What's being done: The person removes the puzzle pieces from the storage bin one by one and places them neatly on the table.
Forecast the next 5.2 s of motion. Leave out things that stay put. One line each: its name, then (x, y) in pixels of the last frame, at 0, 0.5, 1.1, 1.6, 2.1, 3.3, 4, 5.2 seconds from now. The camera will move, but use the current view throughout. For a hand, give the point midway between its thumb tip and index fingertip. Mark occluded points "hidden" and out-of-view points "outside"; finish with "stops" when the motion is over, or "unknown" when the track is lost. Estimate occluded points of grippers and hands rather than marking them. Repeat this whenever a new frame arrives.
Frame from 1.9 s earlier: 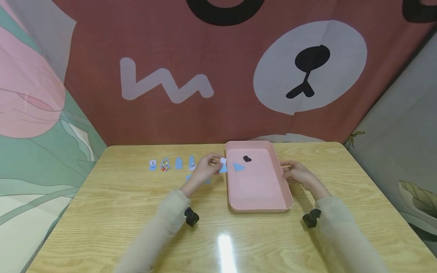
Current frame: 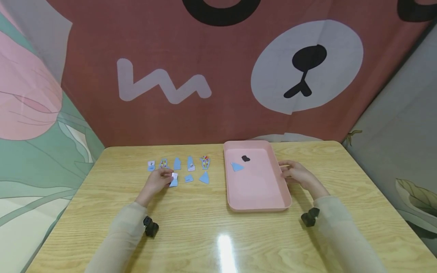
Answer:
blue triangular puzzle piece: (237, 167) (237, 167) (237, 167) (237, 167) (237, 167) (237, 167) (242, 173) (246, 170)
left hand: (174, 176) (174, 176) (180, 173) (209, 168) (239, 165) (244, 171) (243, 173) (247, 168)

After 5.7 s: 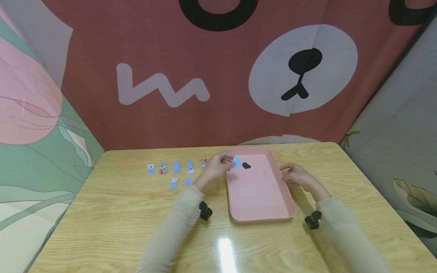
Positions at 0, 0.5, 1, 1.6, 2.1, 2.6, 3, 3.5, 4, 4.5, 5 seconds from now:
blue triangular puzzle piece: (236, 162) (219, 166) (195, 169) (171, 175) (161, 179) (162, 180) stops
left hand: (237, 161) (220, 162) (196, 165) (172, 172) (161, 177) (162, 179) (163, 180) (163, 180) (168, 177) (197, 169) (223, 167)

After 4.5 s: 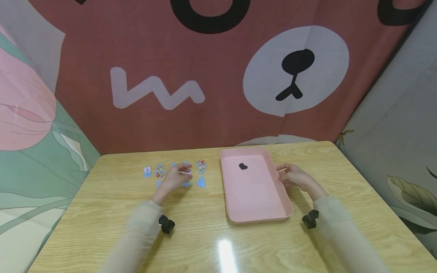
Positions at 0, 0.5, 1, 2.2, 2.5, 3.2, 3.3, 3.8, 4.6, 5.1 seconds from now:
green puzzle piece with black back: (243, 166) (243, 166) (243, 166) (241, 168) (241, 169) (245, 172) (245, 173) (247, 175) (243, 173) (227, 169)
left hand: (193, 171) (219, 168) (236, 167) (242, 167) (242, 166) (246, 173) (246, 173) (248, 176) (244, 173) (228, 170)

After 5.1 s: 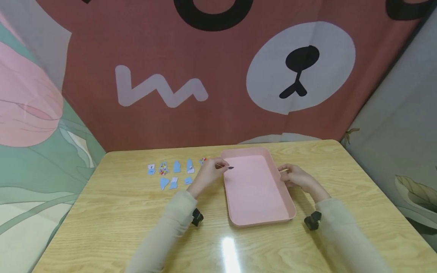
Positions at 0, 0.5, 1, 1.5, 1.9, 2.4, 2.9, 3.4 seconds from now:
green puzzle piece with black back: (229, 168) (214, 171) (201, 174) (182, 175) (170, 176) (153, 176) (151, 180) (151, 183)
left hand: (231, 168) (218, 167) (200, 168) (181, 172) (168, 174) (154, 174) (151, 180) (150, 184)

